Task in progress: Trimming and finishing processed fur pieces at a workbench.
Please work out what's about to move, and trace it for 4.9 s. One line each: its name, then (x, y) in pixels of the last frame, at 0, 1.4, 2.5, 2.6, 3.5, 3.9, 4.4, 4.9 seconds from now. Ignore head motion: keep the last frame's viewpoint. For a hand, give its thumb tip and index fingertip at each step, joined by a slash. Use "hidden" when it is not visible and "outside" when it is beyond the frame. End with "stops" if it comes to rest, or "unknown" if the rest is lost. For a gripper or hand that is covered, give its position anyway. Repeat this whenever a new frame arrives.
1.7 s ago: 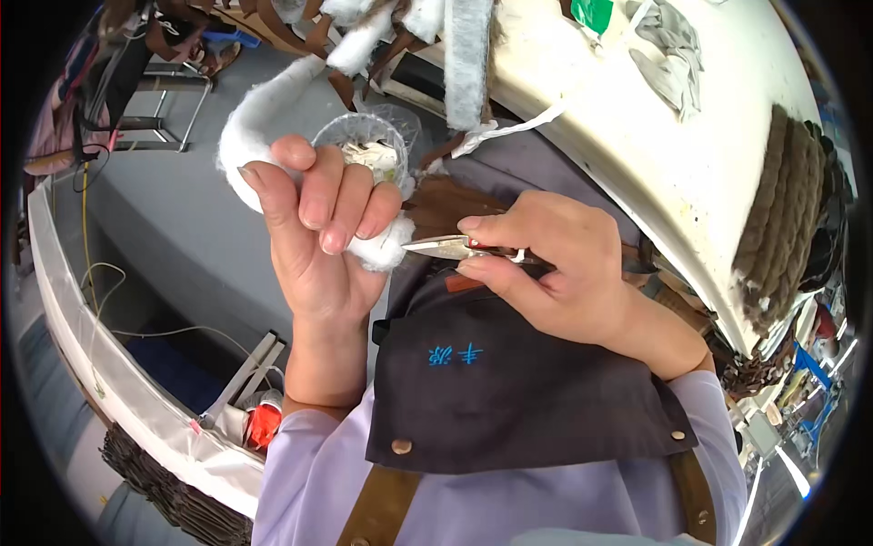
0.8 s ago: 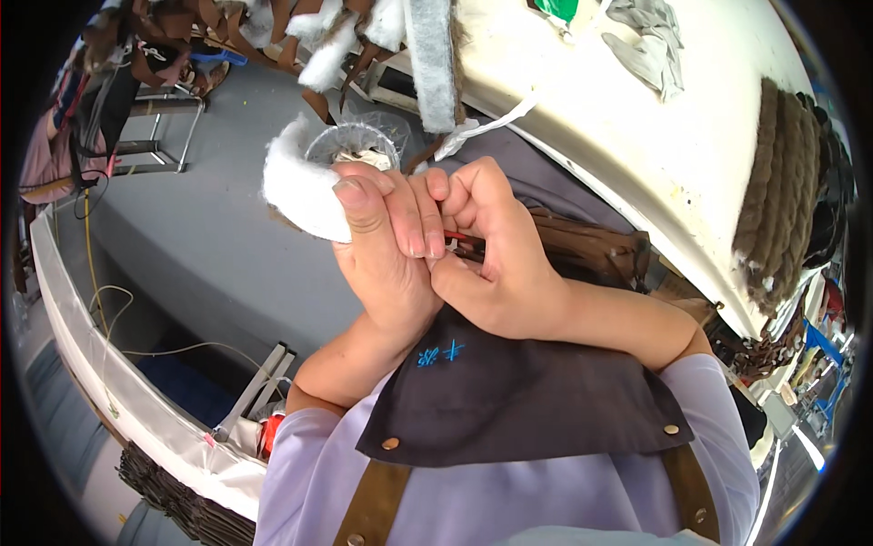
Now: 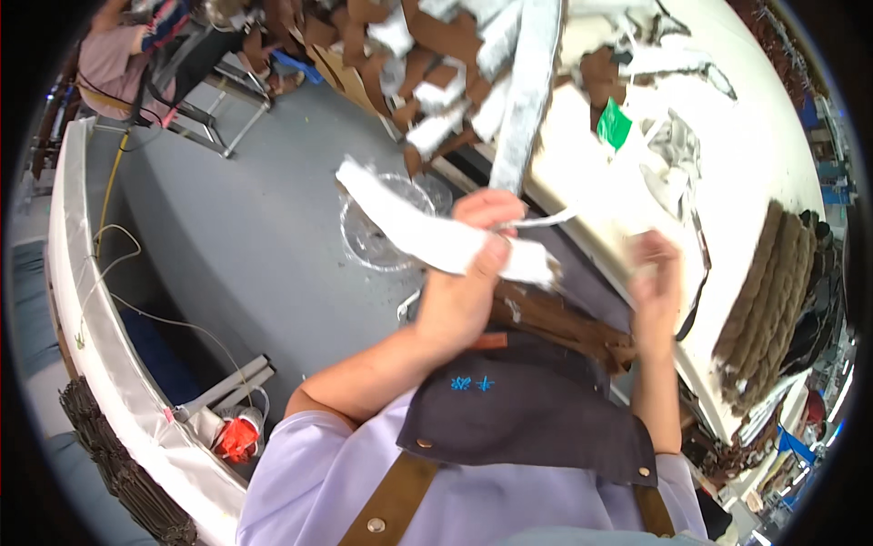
white-lined brown fur strip: (443, 242) (662, 258) (697, 317) (692, 303) (683, 253) (688, 249) (677, 205) (668, 206)
brown fabric ribbon: hidden hidden hidden hidden (581, 337) (582, 325) (582, 313) (583, 303)
left hand: (500, 244)/(517, 211) (606, 360)/(608, 347) (578, 352)/(559, 338) (601, 354)/(581, 341) (554, 393)/(524, 409) (586, 280)/(561, 263) (651, 266)/(645, 280) (528, 366)/(522, 365)
right hand: (621, 274)/(646, 233) (745, 226)/(745, 237) (797, 258)/(783, 252) (762, 246)/(751, 242) (741, 179)/(733, 192) (787, 202)/(771, 208) (694, 156)/(687, 167) (682, 137)/(673, 142)

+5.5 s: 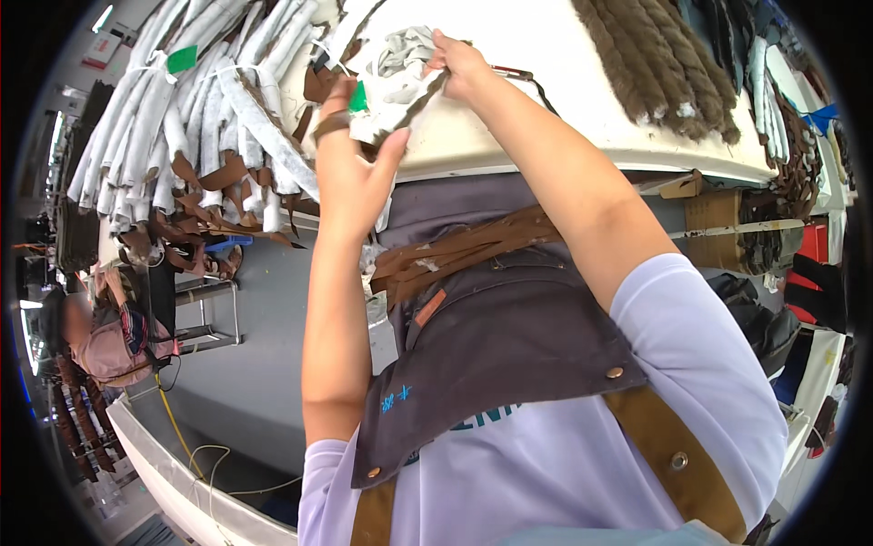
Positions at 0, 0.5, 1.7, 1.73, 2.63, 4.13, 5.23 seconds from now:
white-lined brown fur strip: (406, 104) (417, 80) (403, 317) (401, 314) (343, 303) (458, 242) (410, 214)
brown fabric ribbon: (331, 126) hidden (341, 290) (337, 286) (287, 286) (386, 346) (348, 246)
left hand: (403, 145)/(374, 117) (416, 130)/(410, 149) (389, 321)/(386, 313) (385, 313)/(383, 304) (312, 287)/(304, 306) (332, 361)/(332, 365) (357, 249)/(342, 247)
right hand: (434, 32)/(435, 44) (392, 71)/(395, 82) (431, 312)/(436, 293) (430, 313)/(431, 292) (373, 307)/(378, 296) (512, 199)/(457, 196) (525, 73)/(518, 47)

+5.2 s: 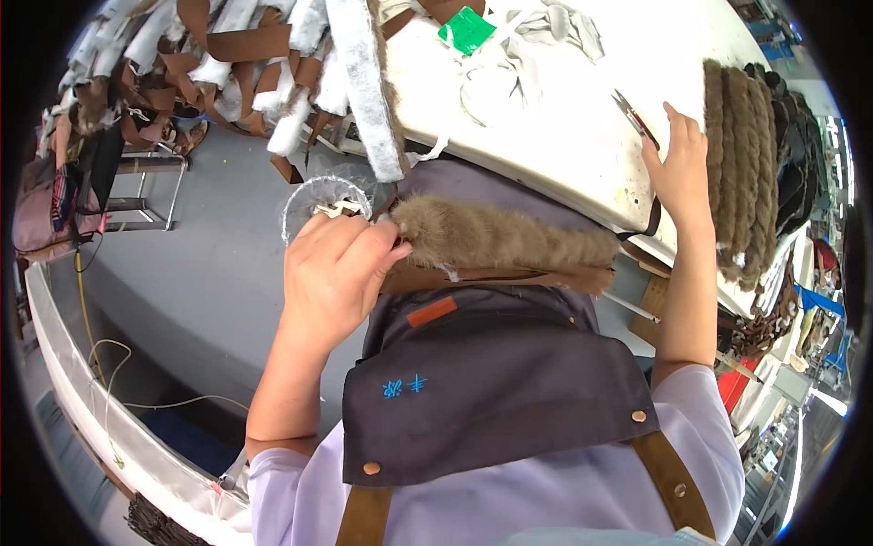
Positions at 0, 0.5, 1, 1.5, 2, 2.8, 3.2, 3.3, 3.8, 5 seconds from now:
white-lined brown fur strip: (498, 239) (483, 225) (432, 212) (473, 286) (438, 245) (440, 218) (446, 215) (448, 216) (439, 217) (449, 235)
metal thread snips with red handle: (636, 119) (590, 136) (497, 201) (482, 189) (507, 291) (460, 266) (467, 263) (464, 263) (461, 261) (527, 257)
brown fabric ribbon: (391, 235) (372, 240) (365, 231) (398, 229) (394, 215) (408, 228) (422, 238) (425, 241) (406, 233) (407, 239)
left hand: (400, 243)/(385, 236) (382, 237)/(365, 229) (375, 241)/(363, 211) (362, 210)/(423, 205) (376, 217)/(412, 202) (388, 233)/(419, 226) (400, 235)/(436, 232) (407, 237)/(441, 232) (377, 216)/(425, 204) (370, 210)/(417, 196)
right hand: (654, 141)/(665, 114) (552, 172)/(567, 171) (420, 238)/(459, 221) (459, 197)/(425, 216) (509, 259)/(471, 299) (483, 230)/(468, 308) (488, 225)/(472, 305) (487, 225)/(470, 303) (475, 227)/(473, 292) (530, 230)/(495, 267)

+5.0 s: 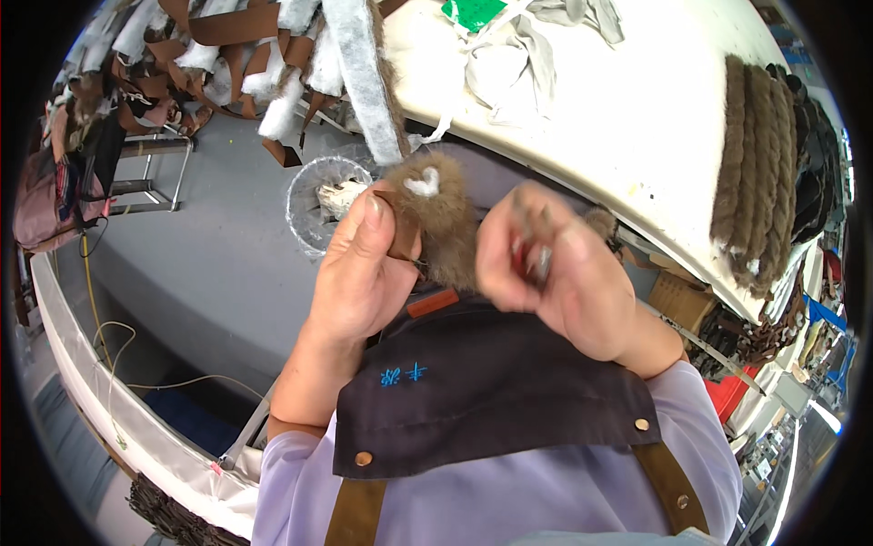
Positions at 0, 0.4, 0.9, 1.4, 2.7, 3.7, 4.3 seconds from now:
white-lined brown fur strip: (447, 225) (442, 206) (442, 194) (442, 181) (486, 255) (776, 198) hidden
metal thread snips with red handle: (532, 255) (456, 261) (457, 251) (458, 232) (637, 75) (631, 86) (631, 86)
brown fabric ribbon: (401, 229) (394, 233) (399, 233) (417, 228) hidden (365, 230) (509, 273)
left hand: (361, 198)/(414, 182) (323, 205)/(406, 156) (338, 198)/(420, 155) (370, 189)/(440, 167) (345, 193)/(409, 166) (270, 176)/(288, 171) (528, 295)/(521, 281)
right hand: (535, 228)/(495, 265) (477, 224)/(451, 304) (477, 214)/(449, 289) (480, 205)/(452, 272) (612, 90)/(616, 74) (771, 153)/(782, 147) (534, 292)/(545, 279)

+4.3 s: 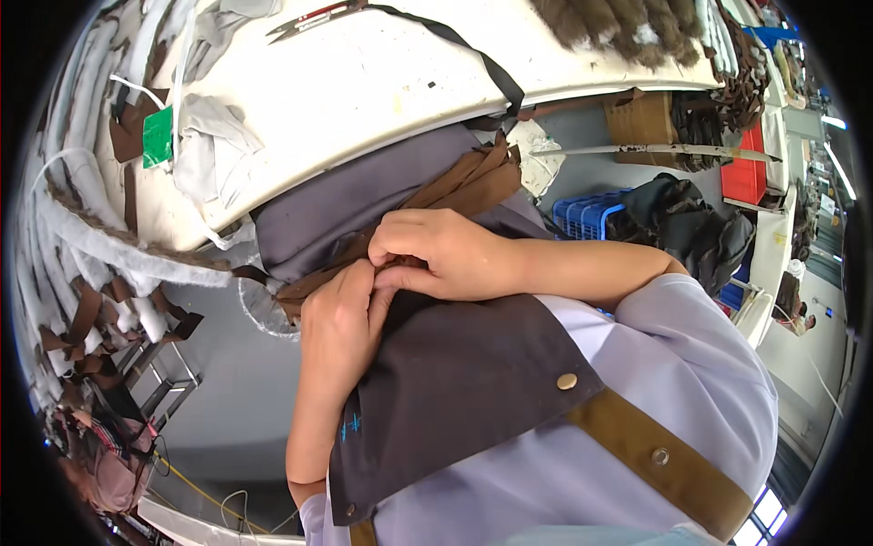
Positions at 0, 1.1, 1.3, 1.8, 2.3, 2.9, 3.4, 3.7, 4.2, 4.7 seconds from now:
brown fabric ribbon: (382, 265) (378, 231) (381, 226) (381, 229) (381, 229) (381, 229) hidden hidden hidden hidden
white-lined brown fur strip: outside outside outside outside hidden outside (207, 274) (291, 327) (207, 406) (202, 379)
green tag on white string: (158, 136) (158, 136) (158, 136) (158, 136) (121, 54) hidden (126, 352) (141, 346) (160, 338) (160, 338)
left hand: (394, 282)/(376, 276) (285, 307)/(270, 292) (293, 309)/(282, 298) (283, 301)/(274, 291) (267, 312)/(257, 303) (271, 315)/(263, 307) (215, 357)/(198, 314) (147, 396)/(153, 389) (187, 444)/(177, 400) (184, 377)/(193, 362)
right hand: (388, 280)/(389, 260) (264, 15)/(263, 11) outside outside unknown

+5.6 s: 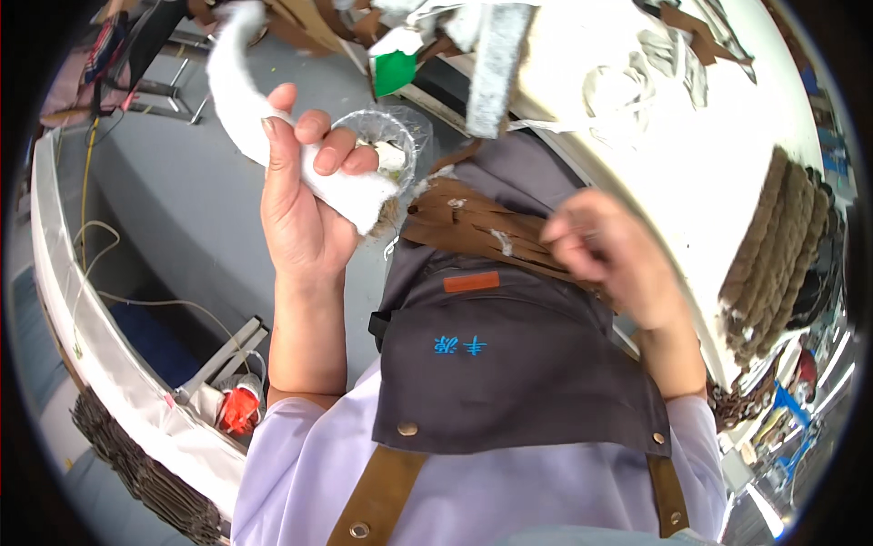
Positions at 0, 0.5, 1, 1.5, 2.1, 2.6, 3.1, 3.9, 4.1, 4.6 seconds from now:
metal thread snips with red handle: (589, 246) (445, 229) (482, 239) (509, 235) (713, 176) stops
white-lined brown fur strip: (266, 136) (278, 128) (339, 140) (416, 158) (507, 180) (634, 180) (695, 209) (705, 231) (682, 245) (709, 183)
left hand: (259, 132)/(287, 89) (272, 116)/(323, 89) (398, 152)/(420, 152) (482, 177)/(485, 195) (648, 211)/(649, 183) (405, 73)/(439, 70) (618, 232)/(596, 296) (582, 278)/(568, 264) (624, 301)/(588, 297) (587, 340)/(555, 343)
right hand: (604, 212)/(562, 219) (454, 244)/(448, 245) (459, 243)/(485, 207) (500, 245)/(515, 188) (684, 263)/(681, 171) (754, 235)/(743, 227) (753, 156)/(744, 172) (798, 170)/(783, 180) (744, 173)/(735, 172) (742, 121)/(733, 112)

